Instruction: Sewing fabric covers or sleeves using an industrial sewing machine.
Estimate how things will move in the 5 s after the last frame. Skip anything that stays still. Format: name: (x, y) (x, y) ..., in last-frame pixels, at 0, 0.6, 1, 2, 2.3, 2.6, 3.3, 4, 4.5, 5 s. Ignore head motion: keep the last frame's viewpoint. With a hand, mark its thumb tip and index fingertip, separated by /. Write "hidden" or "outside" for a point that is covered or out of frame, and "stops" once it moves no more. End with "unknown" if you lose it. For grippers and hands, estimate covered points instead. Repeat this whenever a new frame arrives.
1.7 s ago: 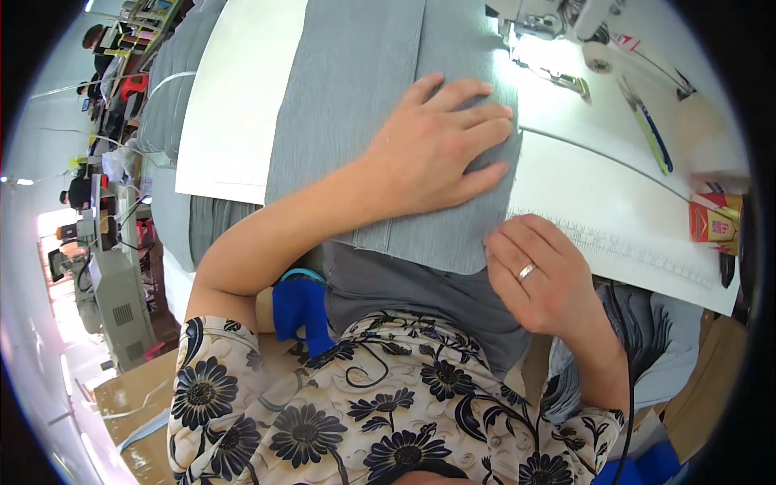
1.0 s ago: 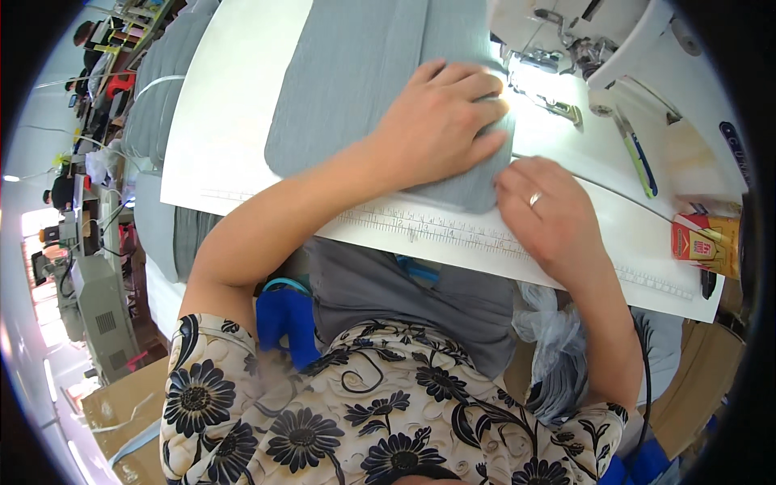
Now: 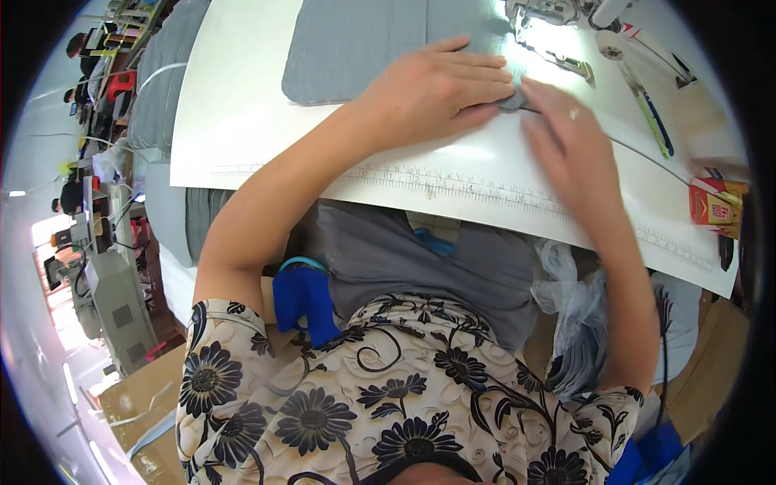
gray fabric panel: (390, 34) (374, 45) (371, 42) (356, 39) (326, 47) (302, 53) (344, 37) (350, 91) (358, 110) (363, 117)
left hand: (491, 111)/(513, 88) (484, 102)/(505, 90) (477, 99)/(493, 85) (488, 86)/(498, 76) (484, 49)/(477, 44) (480, 49)/(470, 45) (497, 70)/(514, 48) (504, 83)/(497, 73) (516, 83)/(493, 79) (427, 234)/(460, 179)
right hand: (526, 130)/(521, 97) (636, 181)/(628, 164) (530, 118)/(515, 106) (538, 92)/(520, 77) (547, 82)/(516, 60) (551, 82)/(522, 59) (547, 100)/(524, 76) (539, 87)/(528, 73) (537, 86)/(532, 75) (696, 335)/(688, 334)

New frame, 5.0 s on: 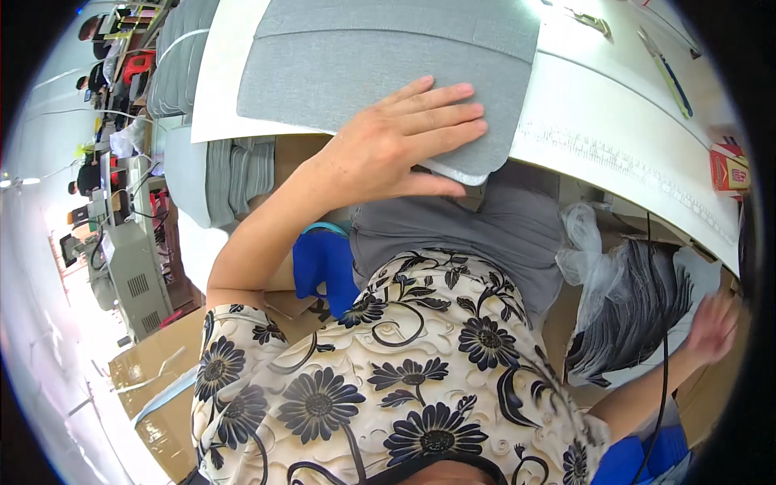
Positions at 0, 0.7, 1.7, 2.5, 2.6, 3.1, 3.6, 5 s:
left hand: (456, 185)/(491, 124) (464, 143)/(507, 113) (470, 153)/(494, 127) (529, 66)/(510, 41) (525, 42)/(500, 26) (509, 11)/(507, 11) (521, 34)/(509, 32) (461, 154)/(498, 116)
right hand: (721, 327)/(714, 325) (494, 140)/(466, 139) (503, 149)/(479, 142) (494, 161)/(481, 169) (491, 165)/(484, 174) (545, 51)/(529, 31) (542, 55)/(524, 33) (506, 149)/(478, 140)

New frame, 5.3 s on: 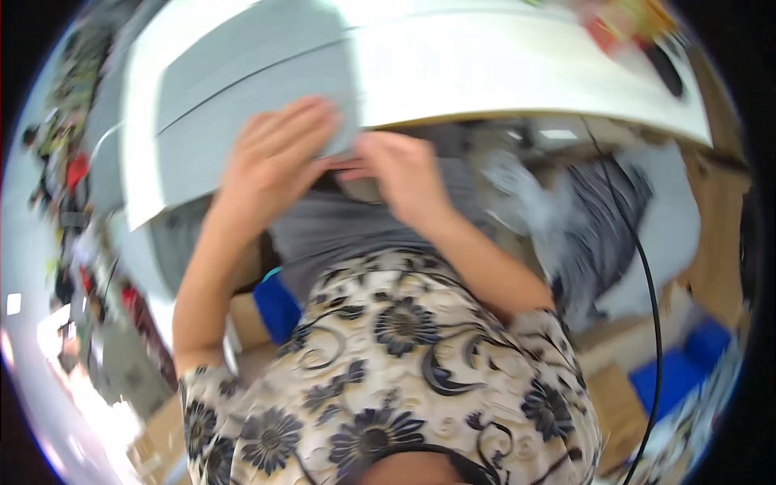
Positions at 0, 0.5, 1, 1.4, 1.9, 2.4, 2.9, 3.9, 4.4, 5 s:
gray fabric panel: (255, 103) (265, 68) (270, 78) (263, 75) stops
black pouch with straps: hidden hidden hidden hidden hidden (686, 77) (698, 111) (624, 136) (585, 170) (591, 265)
black cable: (652, 291) (652, 291) (652, 291) (652, 291) (652, 291) (652, 291) (652, 291) (652, 291) (603, 333) (556, 397)
left hand: (319, 161)/(334, 117) (317, 144)/(335, 117) (340, 191)/(353, 155) (514, 136)/(559, 121) (506, 137)/(547, 117) unknown
right hand: (360, 139)/(341, 150) (342, 133)/(337, 157) (485, 206)/(476, 217) (739, 219)/(729, 204) (684, 79)/(680, 71) (690, 79)/(686, 75) (702, 108)/(697, 106) (685, 153)/(677, 143) (732, 225)/(724, 210) (663, 335)/(661, 323)

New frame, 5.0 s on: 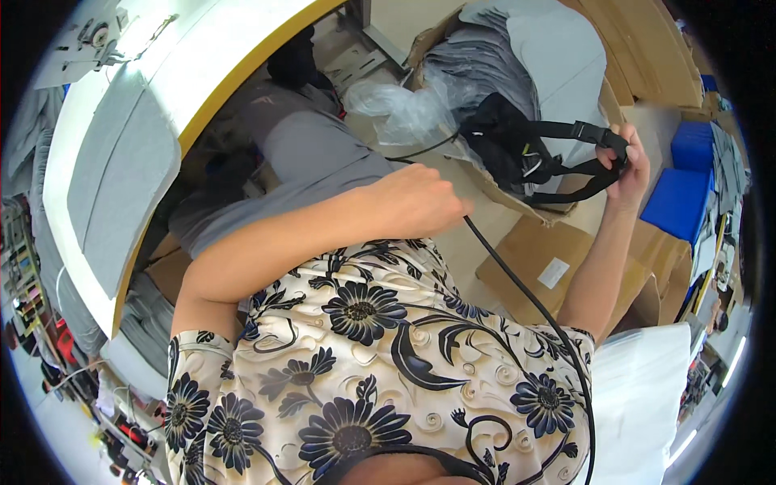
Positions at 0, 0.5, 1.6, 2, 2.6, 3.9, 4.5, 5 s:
gray fabric panel: (121, 170) (121, 170) (121, 170) (121, 170) (120, 212) (122, 197) (123, 195) (116, 200)
black pouch with straps: (512, 143) (492, 147) (448, 149) (408, 152) stops
black cable: (533, 297) (533, 304) hidden hidden hidden (470, 155) stops
left hand: (447, 221)/(444, 212) (445, 228)/(445, 220) (317, 186)/(318, 173) (188, 166)/(169, 152) (136, 110)/(146, 102) (205, 179)/(188, 143) (203, 186)/(198, 162) (181, 179)/(178, 161)
right hand: (632, 153)/(622, 144) (584, 178)/(578, 182) (256, 348)/(247, 322) (329, 206)/(347, 211) (180, 85)/(162, 93) (217, 158)/(212, 176) (224, 158)/(219, 172) (209, 161)/(211, 174)

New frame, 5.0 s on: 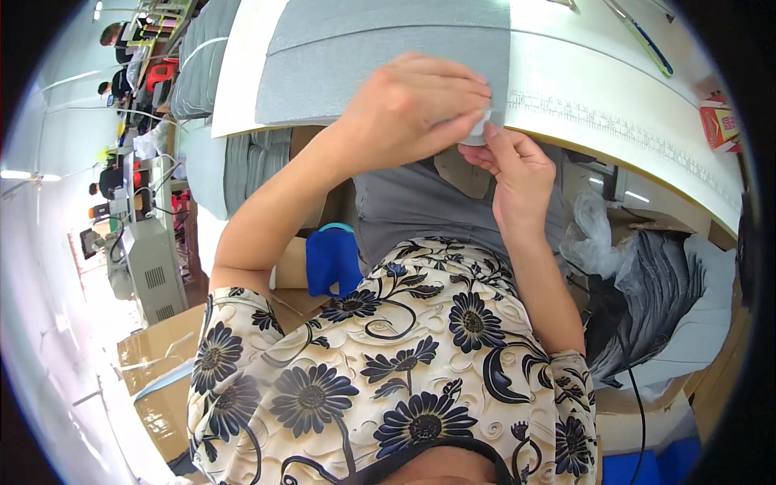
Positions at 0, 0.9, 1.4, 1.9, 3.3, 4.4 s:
gray fabric panel: (386, 51) (380, 54) (389, 64) (389, 53) (382, 35) (390, 31)
left hand: (467, 118)/(481, 103) (476, 151)/(490, 133) (515, 40)/(514, 25) (512, 30)/(510, 16) (510, 21)/(509, 5) (510, 20)/(509, 1)
right hand: (491, 127)/(478, 134) (515, 153)/(509, 127) (528, 165)/(526, 146) (531, 153)/(526, 129) (528, 126)/(523, 108) (534, 113)/(533, 102)

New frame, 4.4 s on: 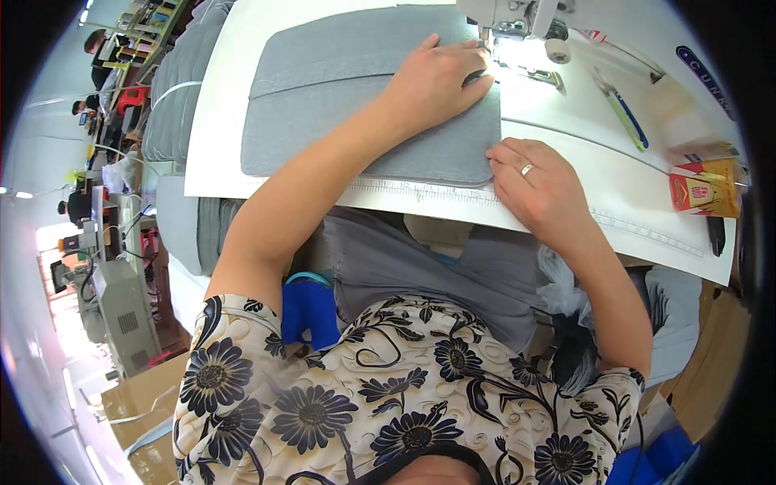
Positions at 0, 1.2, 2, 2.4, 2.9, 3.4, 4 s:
gray fabric panel: (373, 95) (381, 76) (368, 80) (366, 86) (358, 90) (357, 96) (383, 77)
left hand: (488, 82)/(489, 61) (466, 130)/(478, 111) (441, 94)/(444, 91) (465, 135)/(477, 119) (464, 112)/(467, 97) (465, 134)/(475, 120) (473, 145)/(495, 134)
right hand: (506, 180)/(506, 170) (508, 148)/(495, 131) (516, 102)/(495, 84) (519, 101)/(502, 82) (525, 115)/(503, 95) (515, 144)/(500, 128) (528, 153)/(512, 131)

